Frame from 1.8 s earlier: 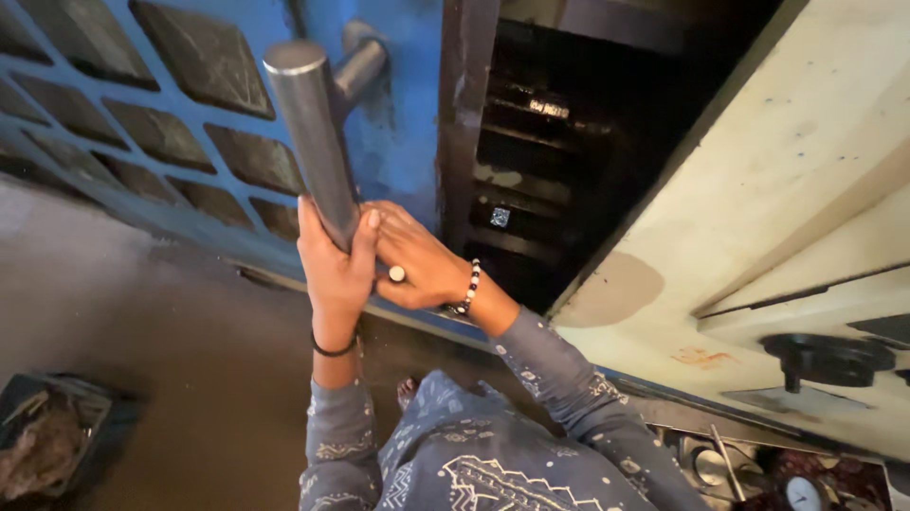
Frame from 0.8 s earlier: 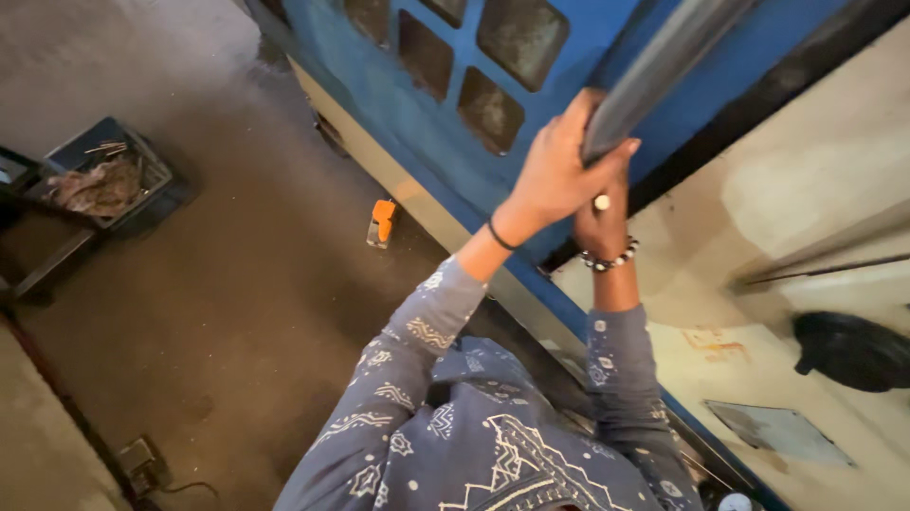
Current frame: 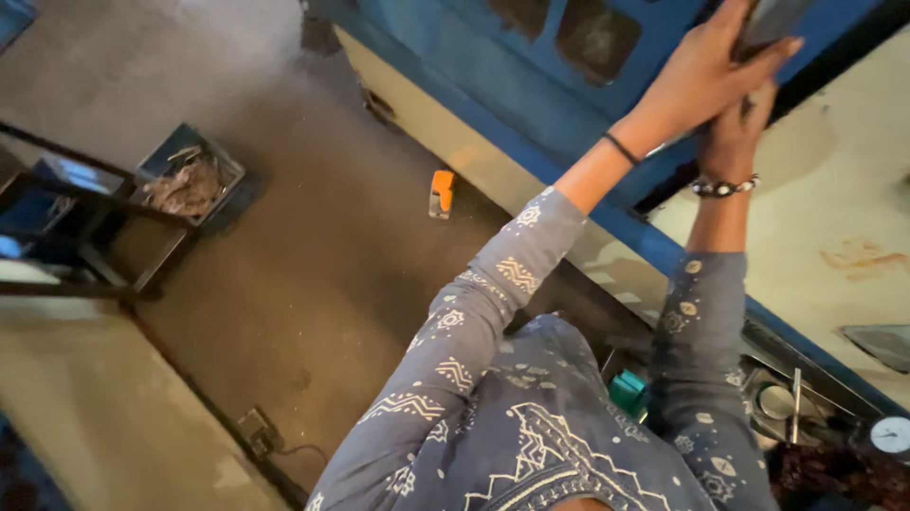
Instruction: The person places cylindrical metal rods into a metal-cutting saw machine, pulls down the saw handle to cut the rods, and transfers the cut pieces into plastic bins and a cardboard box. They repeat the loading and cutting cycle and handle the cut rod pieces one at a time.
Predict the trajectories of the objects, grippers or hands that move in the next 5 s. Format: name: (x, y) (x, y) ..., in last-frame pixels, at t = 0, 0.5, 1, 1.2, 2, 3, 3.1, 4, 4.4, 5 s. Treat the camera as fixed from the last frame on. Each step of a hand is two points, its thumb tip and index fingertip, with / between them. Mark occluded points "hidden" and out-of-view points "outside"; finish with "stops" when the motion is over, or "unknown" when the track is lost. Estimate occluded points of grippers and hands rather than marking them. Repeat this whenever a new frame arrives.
blue sliding machine door with steel handle: (597, 64) (594, 57) outside outside outside outside outside outside outside outside
short cylindrical metal rod: (746, 104) (726, 95) (642, 101) (637, 95) (614, 85) (612, 93) (612, 94) (640, 114) (677, 126) (721, 141)
left hand: (795, 47)/outside (771, 41)/(748, 0) (696, 44)/(683, 11) (699, 33)/(677, 3) (688, 32)/outside (702, 49)/(671, 4) (698, 48)/(669, 3) (694, 57)/(675, 11) (711, 78)/(708, 30) (747, 88)/(751, 27)
right hand: (729, 73)/(724, 59) (702, 72)/(760, 24) (627, 91)/(649, 50) (620, 82)/(649, 29) (597, 74)/(624, 17) (590, 81)/(623, 20) (591, 81)/(624, 19) (621, 91)/(651, 48) (669, 98)/(697, 53) (719, 112)/(727, 72)

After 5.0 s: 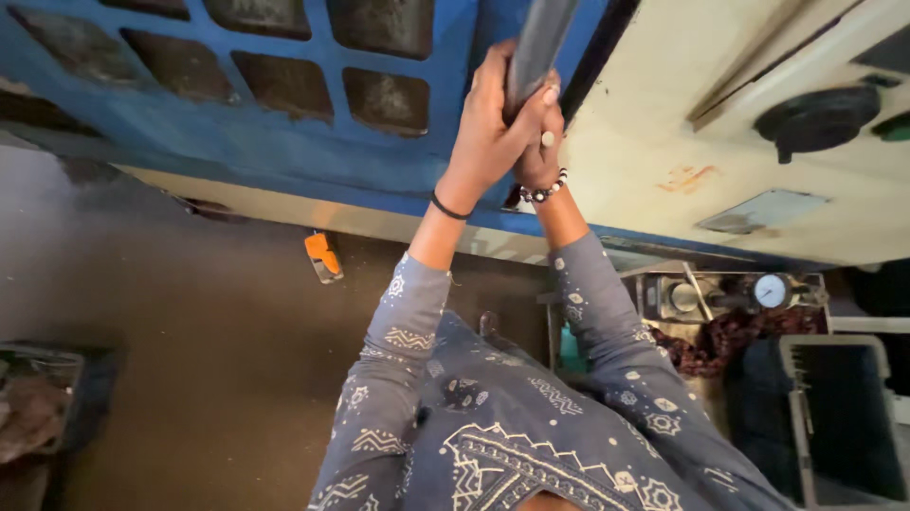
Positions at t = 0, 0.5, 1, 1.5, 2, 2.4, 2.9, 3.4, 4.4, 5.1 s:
blue sliding machine door with steel handle: (320, 64) (331, 96) (333, 102) (343, 116) (339, 115) (331, 92) (311, 42) (283, 28) outside outside
short cylindrical metal rod: (547, 139) (551, 134) (549, 131) (549, 132) (547, 134) (542, 144) (535, 163) (511, 148) (357, 114) hidden
left hand: (547, 96)/(523, 46) (551, 88)/(524, 40) (554, 84)/(526, 37) (551, 85)/(526, 41) (548, 87)/(525, 48) (547, 94)/(516, 45) (547, 97)/(515, 55) (516, 85)/(489, 52) (343, 45)/(317, 22) (343, 87)/(321, 61)
right hand: (534, 119)/(520, 78) (534, 105)/(518, 69) (533, 106)/(515, 71) (534, 109)/(519, 71) (529, 109)/(514, 76) (523, 104)/(507, 76) (526, 106)/(497, 92) (471, 92)/(454, 82) (333, 93)/(334, 21) (310, 106)/(304, 86)

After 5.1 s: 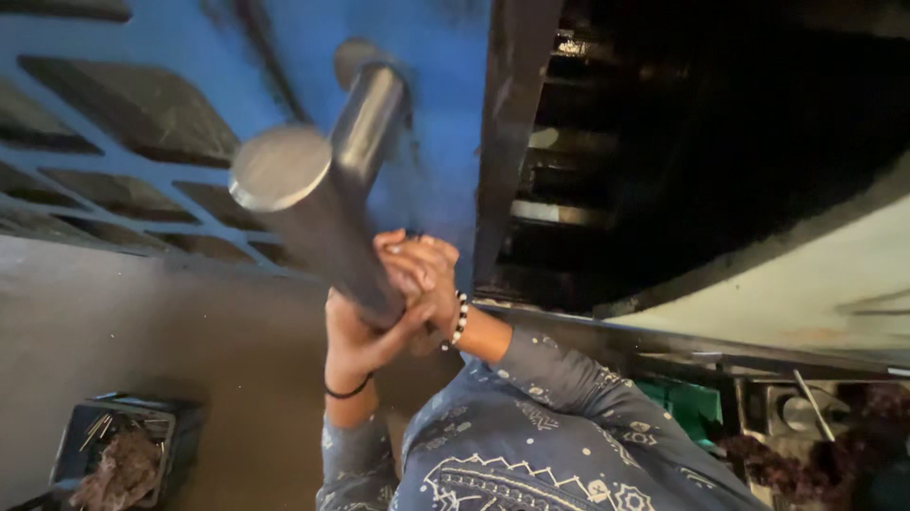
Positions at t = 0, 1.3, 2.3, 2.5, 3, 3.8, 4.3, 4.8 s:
blue sliding machine door with steel handle: (235, 121) (248, 153) (328, 188) (429, 191) (489, 251) (505, 222) (519, 226) (533, 237)
short cylindrical metal rod: hidden (427, 327) (565, 345) (589, 355) (569, 346) (585, 346) (589, 352) (583, 346)
left hand: (430, 305)/(408, 289) (426, 305)/(400, 287) (544, 304)/(527, 286) (583, 312)/(557, 274) (581, 287)/(556, 254) (584, 297)/(565, 268) (596, 309)/(580, 286) (590, 308)/(566, 270)
right hand: (385, 270)/(378, 251) (394, 332)/(369, 265) (538, 338)/(513, 273) (556, 346)/(553, 290) (541, 326)/(544, 275) (552, 332)/(550, 280) stops

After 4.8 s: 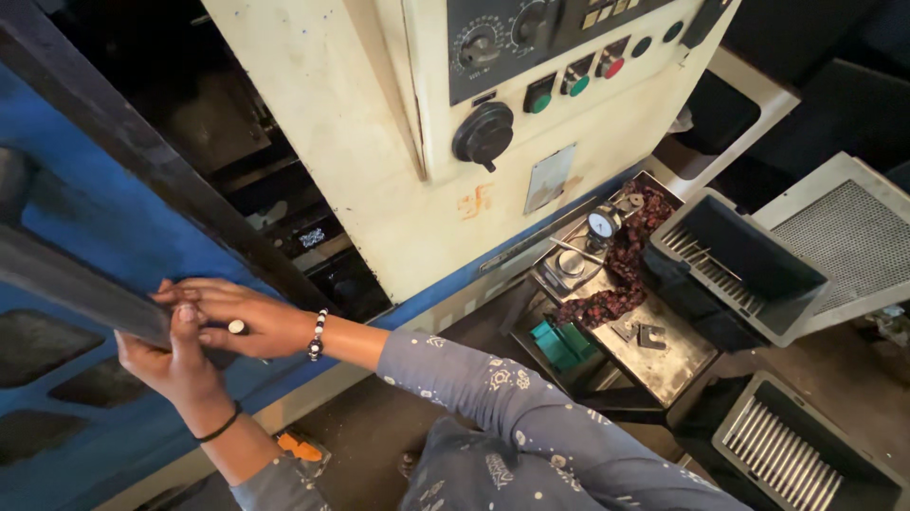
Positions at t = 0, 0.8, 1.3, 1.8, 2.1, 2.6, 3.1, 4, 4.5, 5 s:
blue sliding machine door with steel handle: (92, 291) (170, 280) (255, 287) (212, 276) (94, 303) (56, 278) (65, 266) outside outside outside
short cylindrical metal rod: (240, 332) (237, 331) (235, 336) (224, 340) (228, 341) (215, 331) (202, 329) (262, 301) (259, 294) (223, 306)
right hand: (198, 344)/(169, 307) (191, 353)/(160, 319) (195, 359)/(166, 309) (184, 343)/(162, 316) (189, 343)/(164, 309) (172, 343)/(153, 326) (170, 350)/(146, 319) (234, 297)/(199, 277) (226, 305)/(191, 287) (191, 310)/(152, 288)

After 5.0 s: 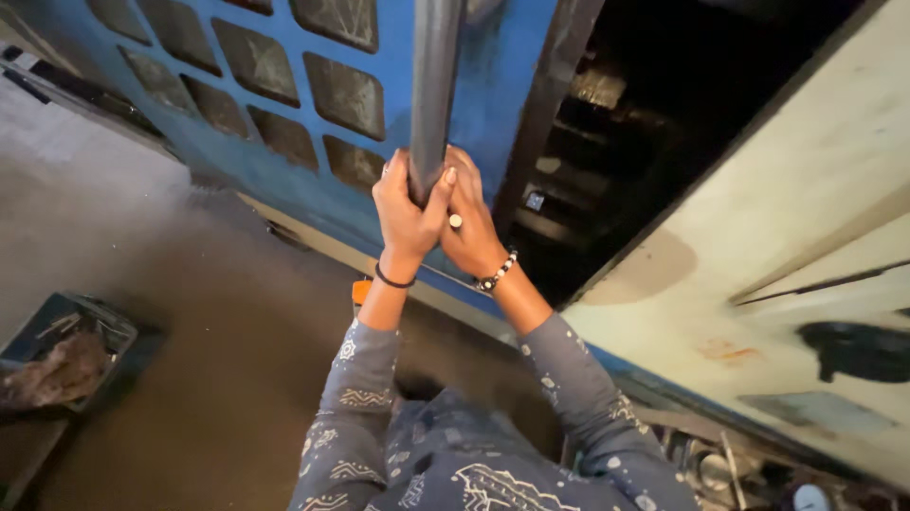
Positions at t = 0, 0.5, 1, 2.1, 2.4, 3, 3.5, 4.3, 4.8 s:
blue sliding machine door with steel handle: (306, 85) (301, 114) (308, 115) (314, 63) (283, 63) (272, 96) (267, 99) (248, 98) (207, 193)
short cylindrical metal rod: (455, 221) (430, 222) (441, 251) (498, 238) (493, 223) (459, 147) (494, 137) (482, 119) (472, 119)
short cylindrical metal rod: hidden hidden hidden hidden hidden (478, 104) (507, 124) hidden hidden
left hand: (448, 171)/(429, 164) (428, 178)/(405, 163) (411, 179)/(377, 150) (344, 200)/(340, 212) (317, 185)/(312, 185) (297, 179)/(290, 177) (294, 185)/(291, 186) (287, 194)/(269, 195) (263, 246)/(237, 238)
right hand: (436, 200)/(435, 159) (412, 200)/(410, 164) (480, 223)/(453, 212) (529, 203)/(516, 206) (535, 185)/(512, 189) (491, 99)/(488, 100) (546, 128)/(523, 116) (487, 118)/(516, 125) (450, 159)/(489, 133)

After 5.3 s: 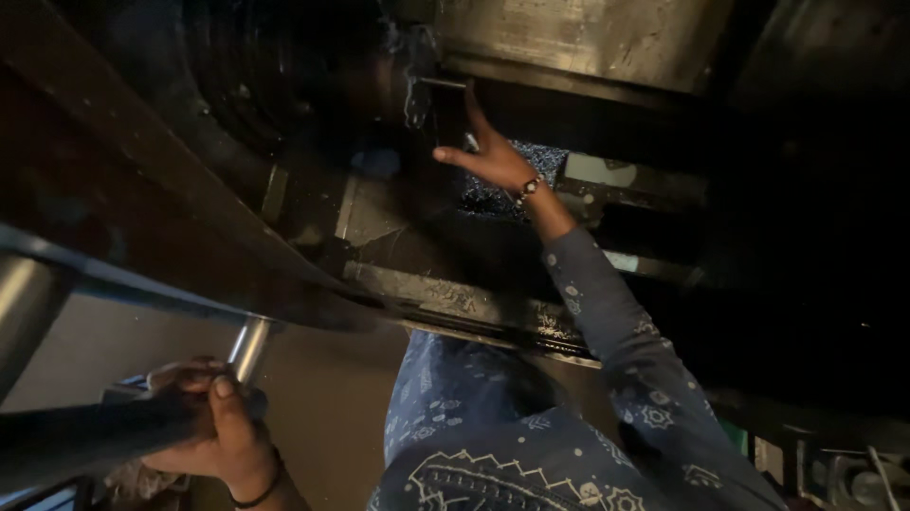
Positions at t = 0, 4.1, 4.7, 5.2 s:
blue sliding machine door with steel handle: (121, 255) (615, 370) (620, 376) (624, 380)
short cylindrical metal rod: (471, 142) (893, 488) (873, 477) (885, 476)
left hand: (223, 371)/(203, 379) (602, 356)/(580, 338) (598, 362)/(577, 352) (606, 367)/(601, 344)
right hand: (438, 157)/(477, 84) (878, 475)/(899, 476) (859, 462)/(874, 462) (861, 456)/(884, 458)

